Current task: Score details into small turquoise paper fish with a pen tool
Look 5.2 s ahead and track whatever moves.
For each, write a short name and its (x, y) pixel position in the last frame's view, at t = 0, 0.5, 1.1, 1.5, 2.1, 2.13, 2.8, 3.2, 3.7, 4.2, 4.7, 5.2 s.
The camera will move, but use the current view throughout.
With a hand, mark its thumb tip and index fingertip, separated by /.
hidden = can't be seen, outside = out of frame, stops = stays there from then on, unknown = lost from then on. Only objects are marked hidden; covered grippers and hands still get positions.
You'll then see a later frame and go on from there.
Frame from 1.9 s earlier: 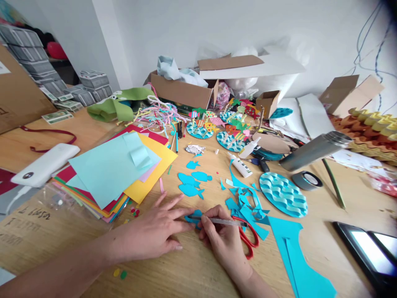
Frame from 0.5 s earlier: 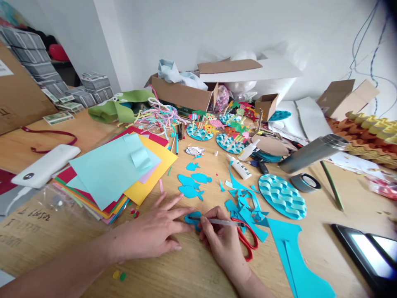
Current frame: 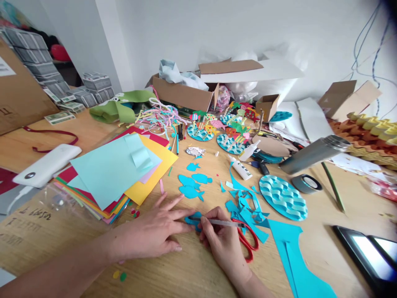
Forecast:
clear pen with black tip: (216, 222) (217, 222) (217, 222) (217, 222) (216, 222) (216, 222) (217, 222) (217, 222) (217, 222) (217, 222) (217, 222) (226, 227)
right hand: (199, 215)/(205, 226) (199, 215)/(205, 225) (199, 215)/(205, 225) (199, 214)/(205, 225) (199, 215)/(205, 225) (199, 215)/(205, 225) (200, 215)/(205, 225) (199, 215)/(205, 225) (199, 214)/(205, 225) (200, 215)/(205, 225) (199, 215)/(205, 226) (208, 218)/(212, 230)

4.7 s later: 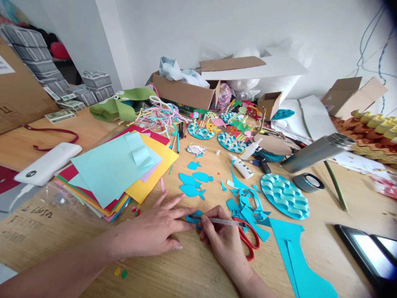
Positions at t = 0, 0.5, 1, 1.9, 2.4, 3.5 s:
clear pen with black tip: (218, 220) (227, 225) (227, 226) (247, 231) (235, 228) (227, 214)
right hand: (200, 214)/(206, 224) (210, 216)/(213, 228) (209, 216)/(213, 228) (234, 213)/(226, 212) (223, 214)/(216, 210) (211, 214)/(213, 209)

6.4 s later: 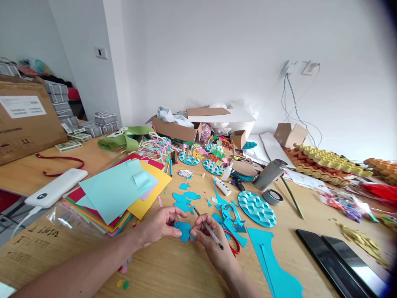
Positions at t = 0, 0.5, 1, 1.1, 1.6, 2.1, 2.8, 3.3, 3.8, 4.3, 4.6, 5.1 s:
clear pen with black tip: (208, 228) (210, 228) (209, 231) (204, 239) (204, 235) (206, 232) (202, 228) (203, 230) (205, 241) (228, 223) (223, 213) (207, 212)
slender turquoise paper fish: (183, 207) (183, 207) (183, 207) (183, 207) (183, 207) (183, 207) (184, 216) (186, 219) stops
left hand: (184, 236)/(186, 218) (183, 227)/(183, 214) (173, 215)/(177, 209) (173, 213)/(177, 208) (171, 212)/(177, 208) (168, 219)/(180, 213) (168, 222)/(183, 209) (171, 234)/(189, 216) (169, 232)/(187, 215) (170, 229)/(185, 227) (168, 228)/(182, 227) (168, 224)/(175, 228)
right hand: (191, 231)/(196, 226) (192, 226)/(198, 226) (202, 226)/(198, 228) (200, 234)/(195, 237) (194, 239)/(193, 232) (200, 239)/(195, 229) (190, 235)/(189, 218) (192, 230)/(190, 224) (196, 234)/(190, 235) (219, 213)/(212, 210) (230, 205)/(214, 206) (199, 205)/(199, 209)

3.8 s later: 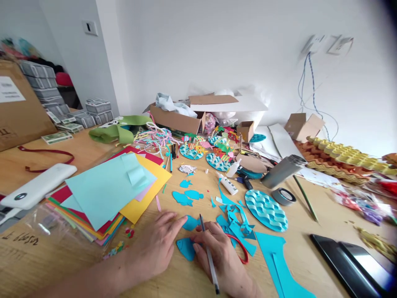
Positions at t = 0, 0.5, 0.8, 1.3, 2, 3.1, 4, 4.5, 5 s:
clear pen with black tip: (209, 252) (237, 235) (231, 220) (212, 219) (213, 220) (206, 220) stops
left hand: (167, 239)/(188, 219) (167, 236)/(185, 233) (166, 234)/(181, 233) (165, 229)/(174, 233) (166, 237)/(180, 232) (168, 241)/(188, 232) (167, 237)/(184, 228) (166, 235)/(181, 233) (166, 235)/(181, 233)
right hand: (198, 243)/(192, 244) (226, 222)/(218, 216) (241, 213)/(220, 210) (202, 210)/(202, 214) (201, 212)/(204, 223) (193, 212)/(196, 223) stops

